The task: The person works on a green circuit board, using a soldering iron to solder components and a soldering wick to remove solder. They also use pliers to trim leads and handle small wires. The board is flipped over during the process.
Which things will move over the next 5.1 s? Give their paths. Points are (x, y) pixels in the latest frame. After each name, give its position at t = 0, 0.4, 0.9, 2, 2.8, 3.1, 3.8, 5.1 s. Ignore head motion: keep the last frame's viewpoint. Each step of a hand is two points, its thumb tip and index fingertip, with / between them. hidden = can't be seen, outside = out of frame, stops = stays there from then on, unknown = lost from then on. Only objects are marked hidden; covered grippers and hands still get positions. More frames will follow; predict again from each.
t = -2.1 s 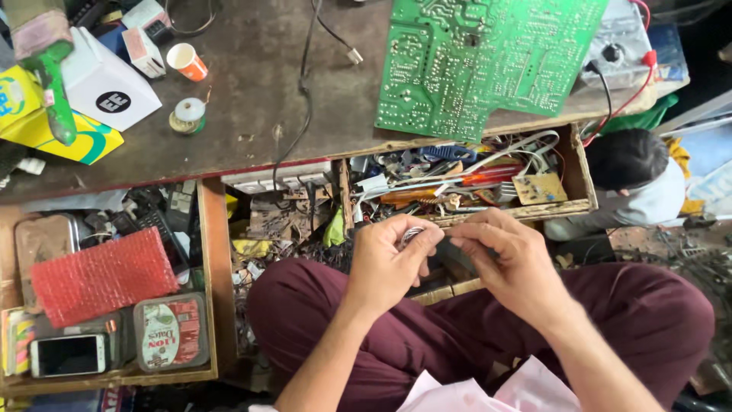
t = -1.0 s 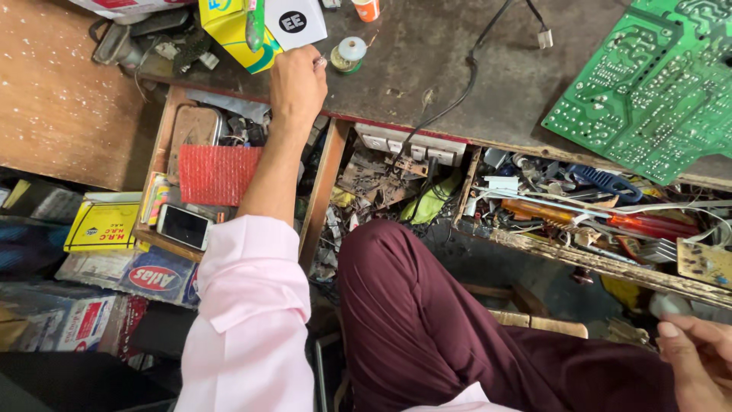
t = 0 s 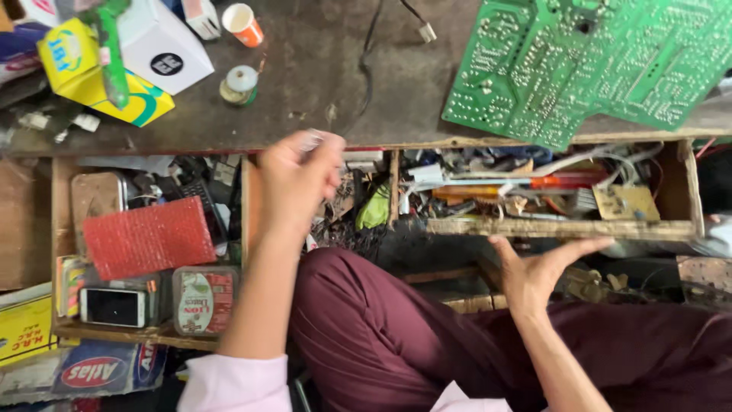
coil of solder wire: (310, 144) (439, 159) (455, 155) (483, 164) stops
yellow-handled soldering iron: hidden hidden hidden (588, 231) (558, 211) stops
wooden tool drawer: (547, 195) (544, 166) (580, 159) stops
left hand: (335, 139)/(339, 143) (466, 153)/(464, 169) (477, 144)/(471, 148) (499, 153)/(492, 150) stops
right hand: (492, 228)/(607, 232) (505, 190)/(572, 178) (474, 176)/(470, 177) (588, 265)/(615, 249) (561, 242)/(577, 226) stops

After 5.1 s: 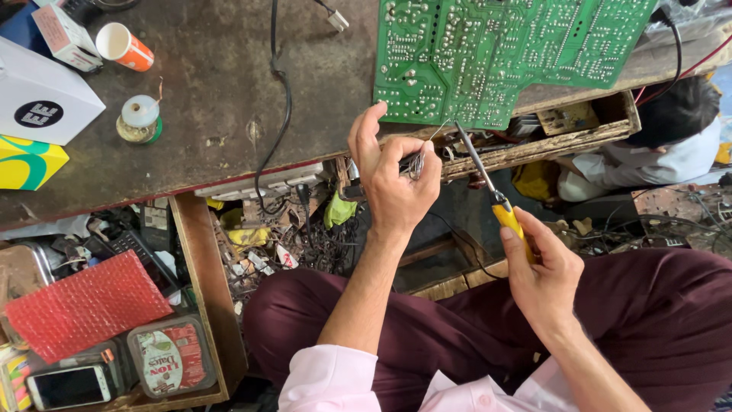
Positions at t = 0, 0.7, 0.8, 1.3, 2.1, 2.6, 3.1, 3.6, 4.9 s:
yellow-handled soldering iron: (499, 200) (494, 198) (495, 198) (492, 196) (492, 197) (515, 202) (502, 192) (505, 190) (514, 186)
right hand: (506, 230)/(519, 210) (503, 227)/(516, 206) (502, 226)/(515, 206) (501, 225)/(512, 203) (500, 226)/(512, 203) (521, 229)/(534, 209) (510, 220)/(521, 199) (517, 219)/(524, 197) (533, 220)/(542, 192)

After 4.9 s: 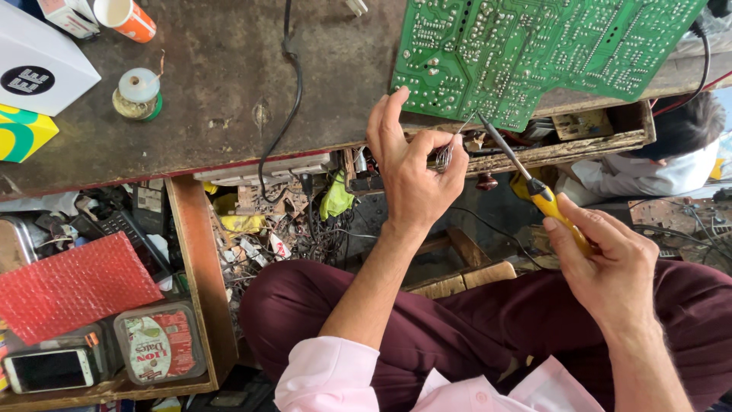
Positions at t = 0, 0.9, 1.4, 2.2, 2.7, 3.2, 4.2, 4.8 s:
coil of solder wire: (443, 156) (445, 155) (445, 158) (382, 150) (191, 96) stops
yellow-handled soldering iron: (535, 188) (529, 190) (529, 191) (628, 263) (472, 188) hidden hidden hidden
left hand: (456, 141)/(447, 143) (456, 141)/(446, 141) (455, 142)/(445, 146) (394, 121)/(387, 127) (419, 173)/(409, 163) (460, 173)/(455, 149) (462, 169)/(460, 144) (462, 169)/(460, 144)
right hand: (553, 224)/(564, 195) (548, 224)/(552, 201) (545, 223)/(556, 200) (603, 267)/(629, 253) (462, 197)/(476, 182) (434, 143)/(436, 132) (439, 149)/(440, 139) (441, 141)/(442, 131)

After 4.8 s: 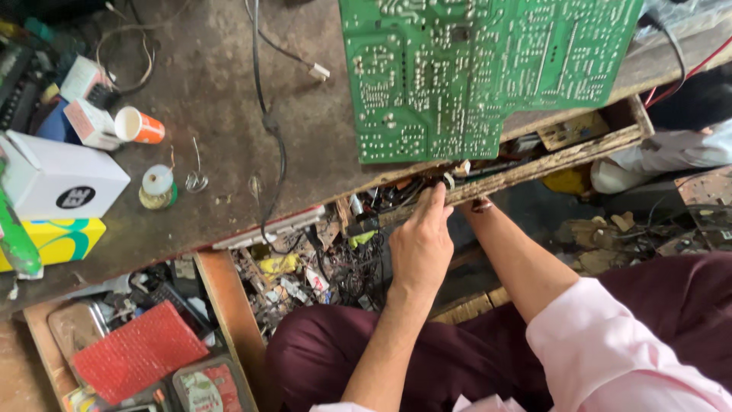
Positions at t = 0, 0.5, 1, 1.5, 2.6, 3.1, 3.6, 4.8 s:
yellow-handled soldering iron: hidden hidden hidden (482, 206) (483, 213) (482, 215) (494, 231) (521, 223)
wooden tool drawer: (498, 166) (498, 166) (494, 183) (496, 185) (468, 159) stops
left hand: (447, 207)/(440, 183) (446, 207)/(441, 184) (447, 208)/(443, 185) (444, 204)/(437, 211) (444, 174)/(445, 176) (448, 175)/(450, 179) (432, 175)/(433, 178) (436, 138)/(426, 137)
right hand: (442, 162)/(441, 152) (455, 183)/(456, 171) (470, 186)/(472, 179) (485, 217)/(485, 199) (499, 249)/(494, 235) (497, 249)/(494, 235) (512, 271)/(513, 250) (527, 268)/(526, 246)

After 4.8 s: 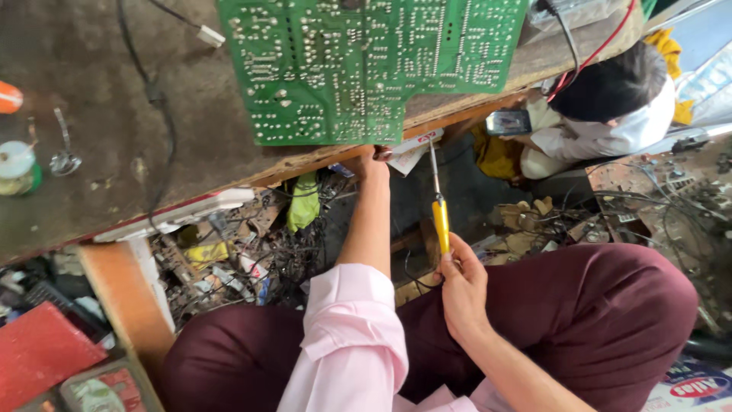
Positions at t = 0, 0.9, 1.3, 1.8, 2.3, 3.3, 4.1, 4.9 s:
yellow-handled soldering iron: (439, 208) (448, 202) (445, 196) (381, 168) hidden hidden hidden hidden
wooden tool drawer: (395, 138) (395, 138) (395, 138) (395, 138) (395, 138) (395, 138) (391, 167) (394, 205)
left hand: (368, 122)/(359, 122) (392, 96)/(386, 81) (379, 159)/(378, 138) (341, 281)/(338, 264) (335, 282)/(350, 270) (335, 281)/(347, 276) (263, 249)/(265, 236) (222, 228)/(224, 224)
right hand: (443, 253)/(444, 232) (449, 249)/(452, 230) (443, 242)/(446, 220) (387, 185)/(386, 170) (373, 169)/(373, 156) (369, 149)/(373, 143) (377, 207)/(394, 203) (421, 217)/(416, 203)

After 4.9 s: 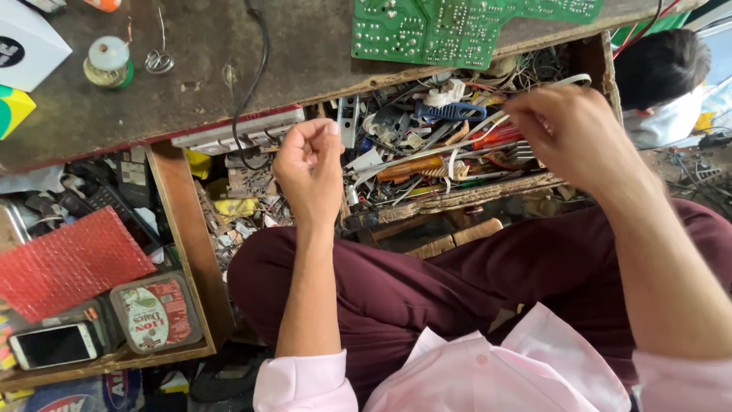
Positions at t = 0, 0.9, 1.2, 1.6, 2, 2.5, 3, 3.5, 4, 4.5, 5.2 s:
red and yellow cutting pliers: hidden hidden hidden (588, 61) (553, 92) (487, 106) (480, 95) (482, 88) stops
white cable: (503, 117) (470, 207) stops
left hand: (333, 125)/(332, 124) (353, 121)/(352, 123) (358, 123)/(357, 125) (370, 127)/(369, 128) (435, 85)/(431, 84) (427, 59)/(429, 28) (429, 59)/(426, 22) unknown
right hand: (518, 123)/(512, 114) (511, 113)/(517, 110) (514, 118)/(509, 108) (583, 90)/(586, 56) (557, 97)/(537, 87) (486, 127)/(458, 122) (483, 110)/(451, 118) (492, 90)/(452, 121) stops

